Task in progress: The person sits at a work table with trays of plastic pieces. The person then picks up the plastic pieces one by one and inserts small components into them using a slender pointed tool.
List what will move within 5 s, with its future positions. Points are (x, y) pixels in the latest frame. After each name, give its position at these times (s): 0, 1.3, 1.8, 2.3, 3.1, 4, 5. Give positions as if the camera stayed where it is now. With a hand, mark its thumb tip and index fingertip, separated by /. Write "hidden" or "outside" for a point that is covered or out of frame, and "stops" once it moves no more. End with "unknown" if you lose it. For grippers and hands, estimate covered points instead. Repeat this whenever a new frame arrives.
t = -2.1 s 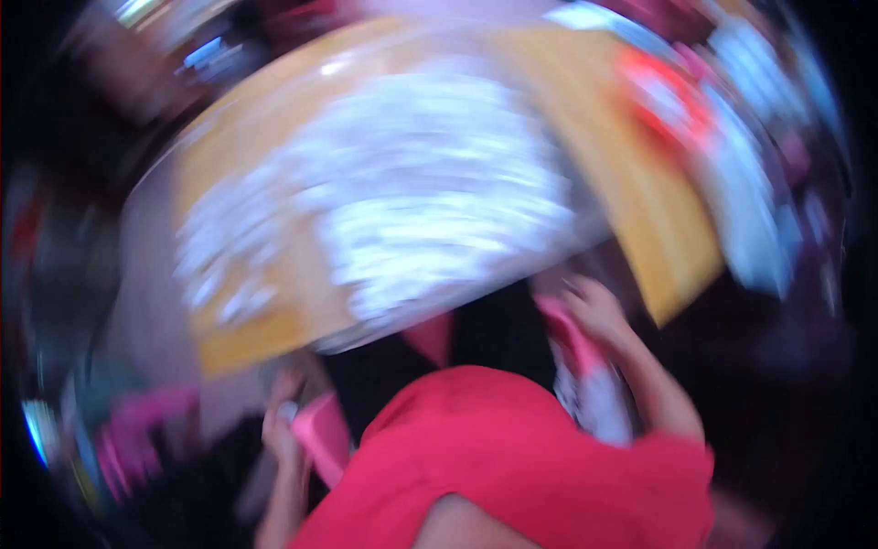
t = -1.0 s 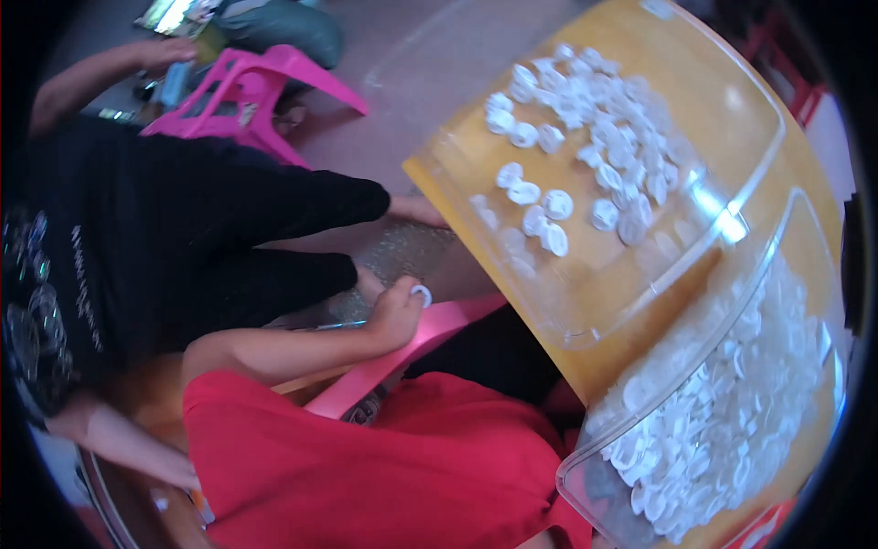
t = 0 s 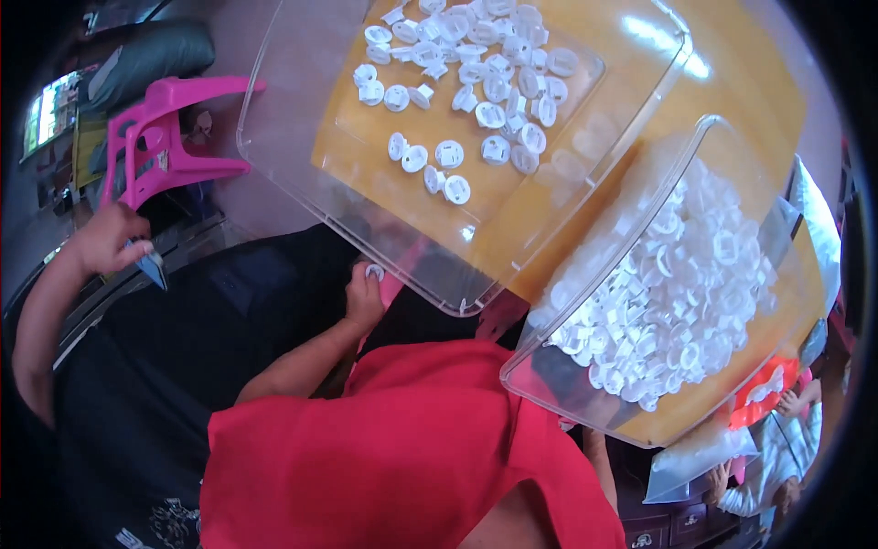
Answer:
round white plastic piece: (373, 272) hidden (153, 247) (113, 241) (90, 92) outside outside
slender pointed tool: hidden hidden hidden hidden (306, 421) (230, 303) hidden
small wooden table: (590, 185) (590, 185) (590, 185) (590, 185) (590, 185) (590, 185) (595, 117)
left hand: (372, 277)/(371, 268) (169, 283)/(153, 265) (149, 250)/(158, 250) (112, 246)/(118, 245) (106, 83)/(104, 89) outside outside
right hand: (597, 386)/(598, 387) (573, 402)/(583, 402) (362, 487)/(384, 494) (389, 498)/(400, 487) (279, 430)/(282, 415) (199, 312)/(209, 298) (262, 251)/(250, 245)

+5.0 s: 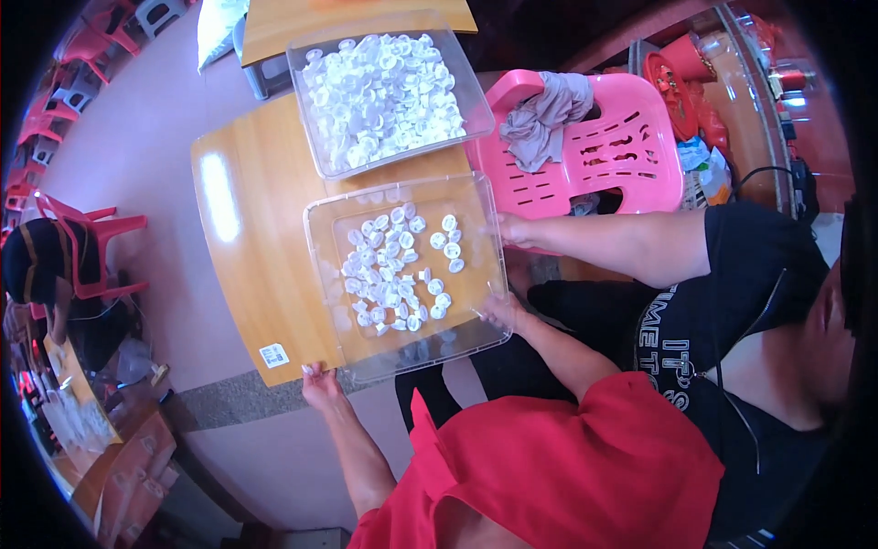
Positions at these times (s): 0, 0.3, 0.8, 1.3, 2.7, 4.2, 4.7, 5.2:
round white plastic piece: (307, 368) (316, 373) (323, 337) (410, 373) (487, 300) (526, 263) (525, 268) (518, 277)
slender pointed tool: hidden hidden hidden (528, 166) hidden (505, 61) (501, 56) (498, 71)
small wooden table: (346, 231) (352, 235) (367, 196) (353, 172) (358, 189) (412, 175) (398, 179) (404, 179)
left hand: (307, 374)/(309, 365) (316, 374)/(319, 366) (321, 345)/(326, 337) (407, 377)/(409, 366) (482, 299)/(472, 288) (525, 263)/(523, 259) (526, 267)/(520, 264) (516, 277)/(510, 273)
right hand: (483, 306)/(484, 313) (489, 306)/(491, 310) (501, 277)/(506, 281) (537, 178)/(541, 186) (433, 53)/(426, 53) (487, 47)/(488, 56) (480, 44)/(485, 53) (476, 57)/(479, 66)

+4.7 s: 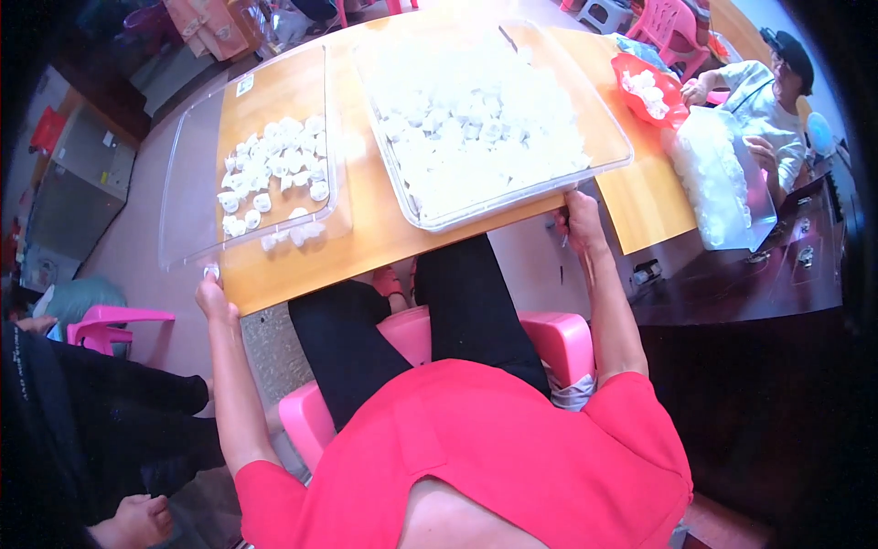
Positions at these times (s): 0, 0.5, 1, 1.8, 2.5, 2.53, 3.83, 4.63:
round white plastic piece: (211, 272) (214, 273) (230, 300) (366, 340) (370, 345) (370, 345) (372, 352) (381, 351)
slender pointed tool: (565, 239) (536, 239) (483, 263) (371, 313) (388, 341) (388, 341) (385, 347) (392, 348)
small wooden table: (370, 151) (384, 179) (391, 186) stops
left hand: (213, 273)/(220, 268) (213, 270)/(222, 264) (235, 307)/(235, 298) (360, 347)/(361, 321) (371, 358)/(367, 327) (371, 357)/(367, 327) (372, 363)/(374, 338) (380, 360)/(381, 337)
right hand: (571, 183)/(561, 207) (546, 186)/(534, 201) (600, 219)/(589, 215) (377, 333)/(379, 335) (416, 348)/(390, 333) (416, 348)/(390, 333) (414, 356)/(388, 344) (421, 364)/(399, 344)

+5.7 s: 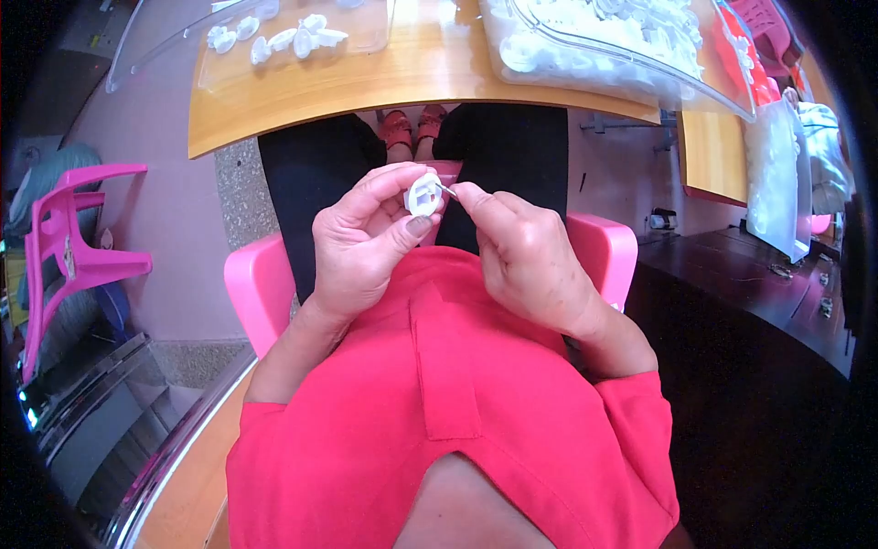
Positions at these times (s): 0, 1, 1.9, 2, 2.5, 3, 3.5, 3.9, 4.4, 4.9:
round white plastic piece: (424, 195) (427, 199) (438, 202) (439, 202) (438, 210) (440, 212) (419, 181) (412, 178) (417, 188) (423, 188)
slender pointed tool: (449, 191) (454, 195) (462, 199) (462, 200) (452, 209) (457, 206) (444, 182) (433, 186) (432, 196) (438, 193)
left hand: (429, 223)/(427, 173) (415, 217)/(425, 167) (427, 219)/(438, 171) (428, 220)/(439, 172) (431, 225)/(441, 181) (435, 226)/(449, 188) (416, 205)/(417, 148) (413, 202)/(410, 148) (424, 211)/(425, 165) (427, 211)/(431, 163)
right hand: (491, 231)/(465, 191) (505, 225)/(471, 181) (511, 230)/(482, 182) (512, 230)/(483, 183) (494, 237)/(480, 191) (498, 226)/(495, 209) (483, 230)/(469, 183) (465, 230)/(449, 180) (465, 231)/(461, 202) (483, 232)/(463, 192)

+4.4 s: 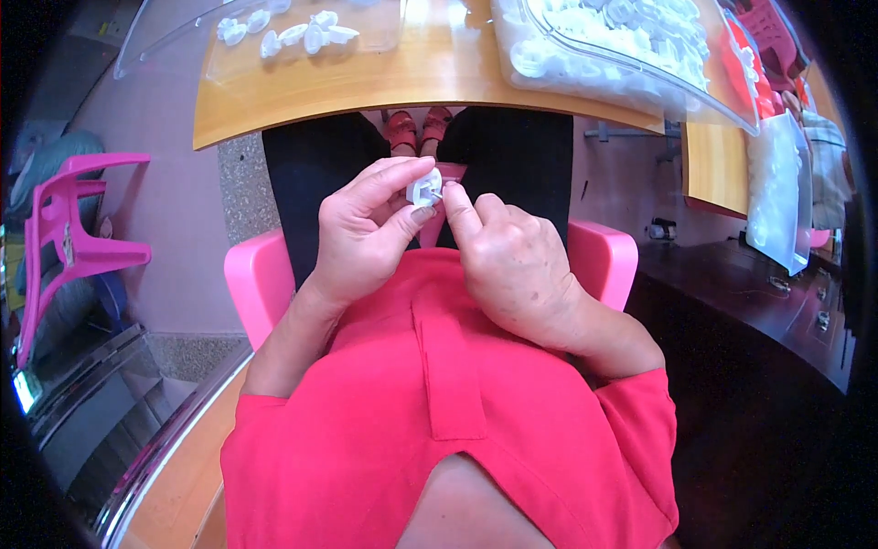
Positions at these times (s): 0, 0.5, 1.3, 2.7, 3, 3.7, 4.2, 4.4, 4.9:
round white plastic piece: (424, 187) (430, 187) (436, 188) (431, 198) (422, 201) (442, 210) (425, 184) (432, 170) (434, 167)
slender pointed tool: (438, 195) (444, 192) (498, 223) (459, 190) (444, 212) (452, 215) (455, 192) (460, 189) (452, 175)
left hand: (430, 210)/(432, 164) (432, 210)/(438, 162) (431, 183)/(441, 162) (417, 192)/(435, 172) (400, 194)/(422, 177) (429, 208)/(447, 191) (407, 172)/(432, 163) (405, 163)/(430, 148) (412, 169)/(432, 143)
right hand: (470, 231)/(467, 202) (488, 232)/(469, 192) (468, 219)/(472, 186) (498, 227)/(480, 179) (489, 240)/(467, 196) (481, 241)/(483, 218) (493, 236)/(482, 197) (499, 232)/(489, 180) (484, 218)/(487, 187)

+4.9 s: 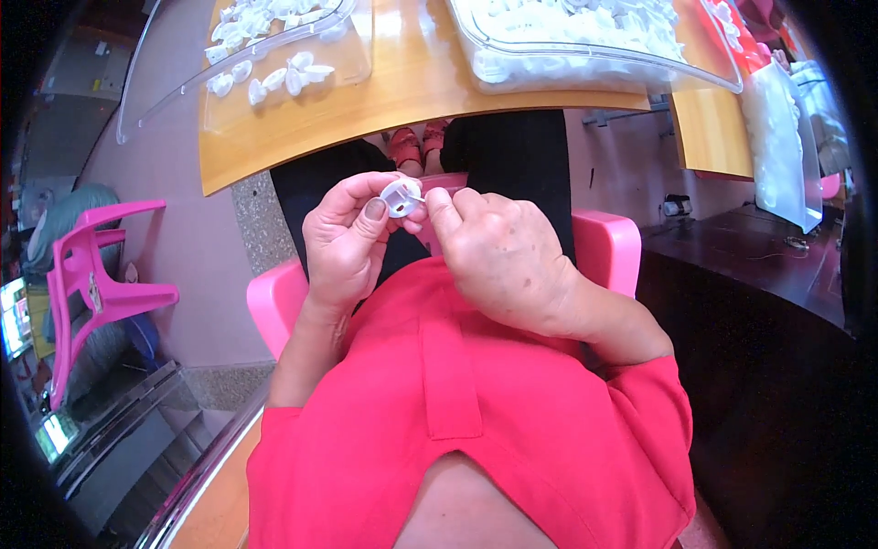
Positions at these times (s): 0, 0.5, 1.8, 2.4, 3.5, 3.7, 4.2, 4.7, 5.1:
round white plastic piece: (401, 198) (352, 146) hidden hidden hidden hidden hidden hidden hidden
round white plastic piece: hidden hidden outside (435, 189) (337, 302) (337, 307) (336, 302) (348, 285) (346, 283)
slender pointed tool: (420, 200) (440, 145) (494, 156) (444, 159) (361, 289) (362, 298) (358, 294) (366, 278) (367, 275)
left hand: (382, 202)/(397, 176) (335, 158)/(334, 121) outside (401, 187)/(431, 171) (333, 319)/(329, 281) (335, 322)/(332, 287) (338, 318)/(336, 284) (345, 302)/(344, 259) (345, 303)/(342, 260)
right hand: (453, 233)/(452, 206) (500, 198)/(470, 141) (527, 182)/(520, 170) (460, 197)/(455, 171) (402, 321)/(364, 295) (401, 323)/(363, 298) (396, 319)/(359, 292) (409, 298)/(367, 274) (413, 294)/(370, 268)

